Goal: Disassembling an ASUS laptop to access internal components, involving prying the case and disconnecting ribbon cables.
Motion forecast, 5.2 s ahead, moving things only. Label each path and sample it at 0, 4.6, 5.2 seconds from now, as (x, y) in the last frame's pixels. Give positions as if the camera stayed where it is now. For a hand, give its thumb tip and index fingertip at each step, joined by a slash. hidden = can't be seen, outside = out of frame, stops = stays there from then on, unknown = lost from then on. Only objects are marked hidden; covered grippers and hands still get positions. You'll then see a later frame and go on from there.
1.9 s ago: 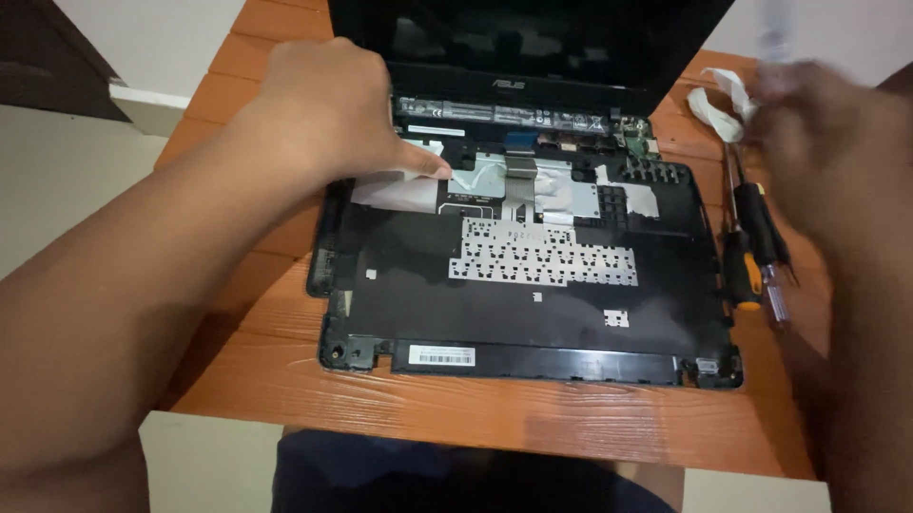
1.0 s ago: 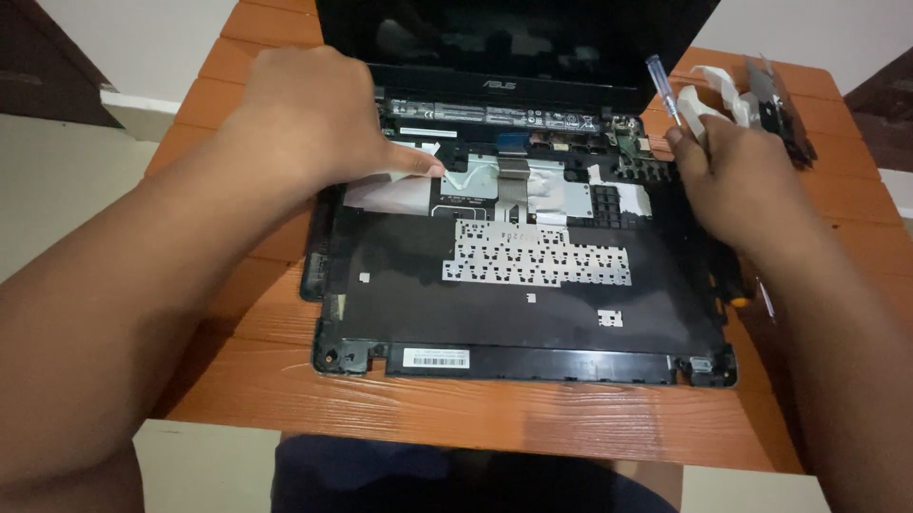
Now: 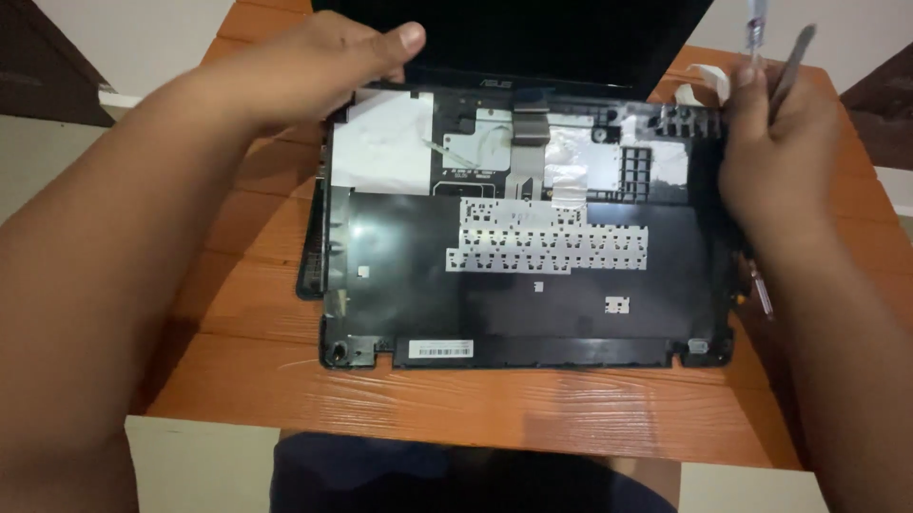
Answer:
black laptop keyboard cover panel: (528, 235) outside outside
small clear-handled screwdriver: (755, 50) hidden outside
left hand: (420, 36)/(388, 92) outside (203, 194)/(206, 112)
right hand: (752, 65)/(737, 83) (897, 331)/(825, 328) outside

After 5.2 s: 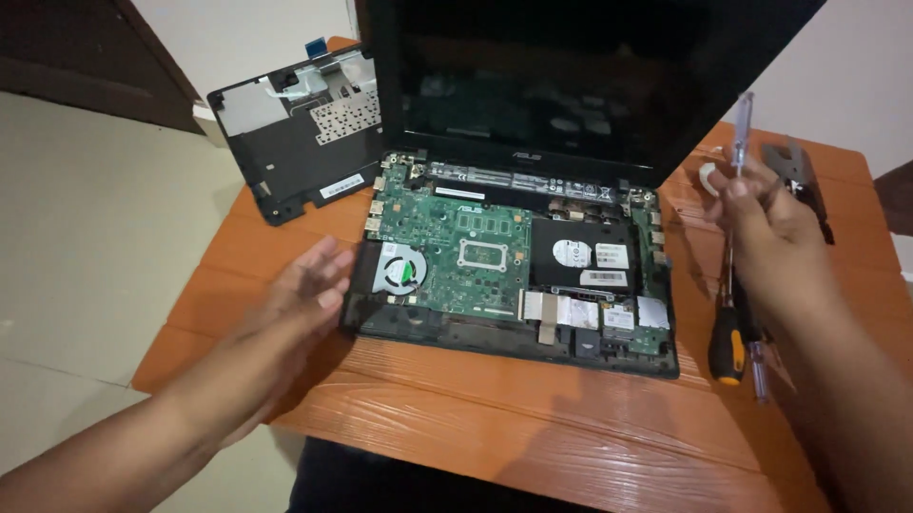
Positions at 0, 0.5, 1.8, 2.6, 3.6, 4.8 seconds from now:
small clear-handled screwdriver: (739, 160) (705, 124) (719, 103) (732, 130) (587, 222) (809, 225)
metal tweezers: hidden (743, 149) (761, 141) hidden hidden hidden
left hand: (337, 289)/(333, 239) (300, 319)/(322, 267) (250, 312)/(327, 287) (209, 129)/(218, 129) (447, 183)/(439, 77) (454, 189)/(467, 149)
right hand: (735, 178)/(711, 196) (705, 146)/(684, 172) (721, 134)/(698, 162) (738, 149)/(717, 164) (670, 249)/(641, 241) (885, 303)/(848, 253)

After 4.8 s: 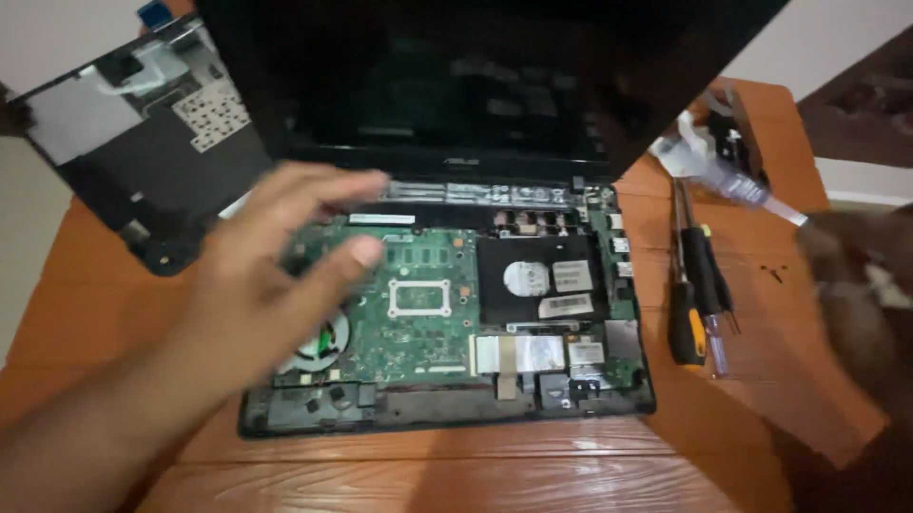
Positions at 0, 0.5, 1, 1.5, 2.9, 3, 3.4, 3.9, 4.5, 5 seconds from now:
small clear-handled screwdriver: (770, 204) (697, 229) (701, 192) (766, 219) (669, 274) (667, 261) stops
metal tweezers: hidden (719, 266) (785, 226) (895, 159) (671, 212) (671, 214) (737, 168) (759, 202) (743, 258) (739, 261)
left hand: (368, 248)/(381, 184) (359, 220)/(372, 194) (402, 287)/(416, 262) (409, 293)/(427, 271) (422, 305)/(436, 293) (423, 305)/(436, 293) (422, 306)/(436, 294) (420, 301)/(430, 295) stops
right hand: (840, 274)/(805, 226) (737, 270)/(748, 270) (766, 207)/(784, 232) (795, 169)/(837, 184) (652, 220)/(681, 246) (651, 219)/(685, 251) (733, 182)/(770, 198) (778, 219)/(784, 221) (735, 251)/(747, 254) (734, 253)/(743, 254)

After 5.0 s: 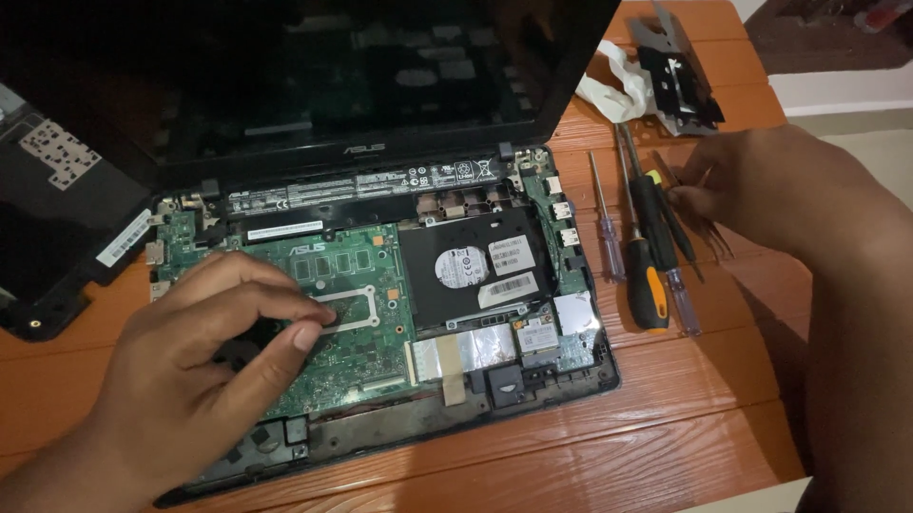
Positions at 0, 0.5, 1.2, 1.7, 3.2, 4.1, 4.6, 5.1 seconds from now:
black precision screwdriver with yellow cap: (675, 222) (675, 222) (675, 222) (674, 220) (624, 221) (505, 283) (517, 324) (498, 306)
left hand: (311, 328)/(329, 313) (310, 327)/(328, 312) (311, 330)/(328, 314) (313, 330)/(329, 313) (324, 329)/(334, 315) outside/(433, 399) (413, 505)/(425, 414) (420, 512)/(425, 413)
right hand: (683, 197)/(696, 196) (673, 194)/(698, 200) (669, 201)/(697, 216) (674, 208)/(693, 216) (626, 249)/(609, 254) (485, 301)/(481, 288) (492, 345)/(487, 303) (500, 334)/(492, 277)

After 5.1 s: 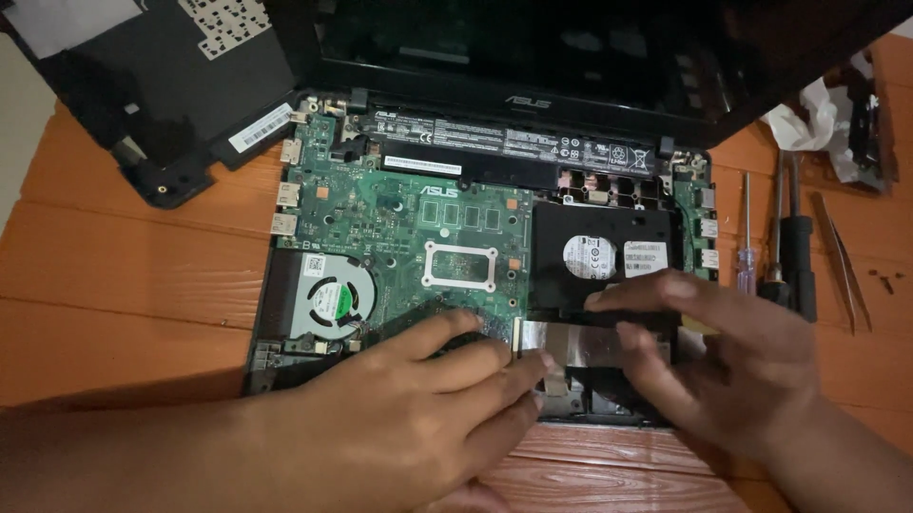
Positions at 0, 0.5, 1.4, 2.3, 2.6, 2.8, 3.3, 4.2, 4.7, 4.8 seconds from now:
black precision screwdriver with yellow cap: (649, 313) (652, 314) (652, 305) (630, 307) (641, 297) (636, 298) (625, 308) (635, 303) stops
left hand: (529, 503)/(533, 399) (526, 506)/(532, 400) (582, 251)/(584, 297) (586, 321)/(624, 301) (605, 317)/(616, 301) (608, 333)/(613, 290) (608, 334)/(624, 315) (600, 327)/(616, 309) (599, 327)/(636, 291) (605, 325)/(632, 299)
right hand: (626, 340)/(666, 281) (635, 329)/(679, 277) (635, 308)/(651, 261) (648, 311)/(662, 283) (662, 312)/(681, 261) (655, 312)/(656, 278) (652, 318)/(635, 277) (650, 315)/(636, 262) stops

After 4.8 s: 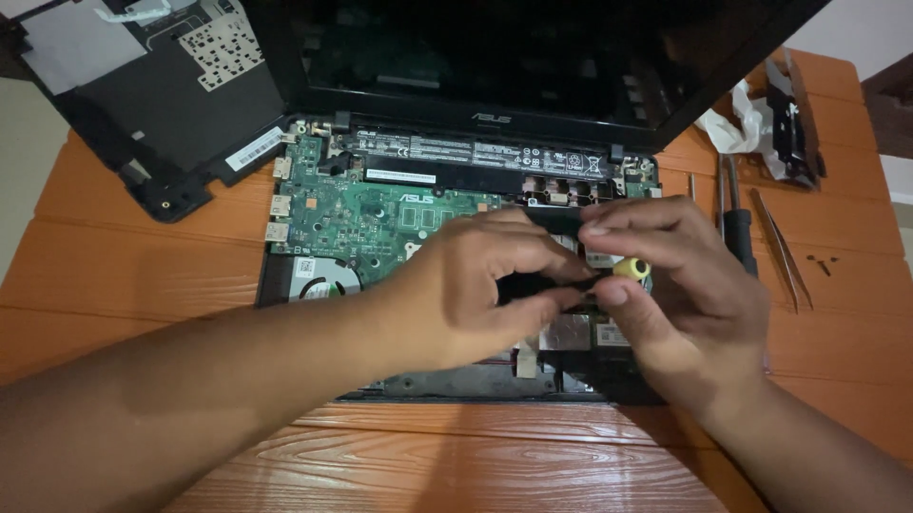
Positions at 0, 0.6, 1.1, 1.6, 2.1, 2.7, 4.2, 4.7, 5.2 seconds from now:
black precision screwdriver with yellow cap: (596, 279) (592, 289) (594, 282) (590, 285) (590, 275) (567, 207) (541, 173) (524, 183) (506, 178)
left hand: (571, 303)/(592, 279) (569, 318)/(576, 289) (571, 308)/(579, 292) (587, 311)/(567, 295) (575, 297)/(578, 272) (558, 247)/(560, 237) (517, 200)/(547, 205) (508, 213)/(531, 209) (492, 207)/(519, 206)
right hand: (602, 285)/(591, 241) (595, 293)/(582, 254) (596, 287)/(584, 247) (593, 293)/(580, 251) (715, 254)/(664, 193) (593, 319)/(574, 313) (544, 306)/(539, 301) outside (867, 356)/(867, 343)

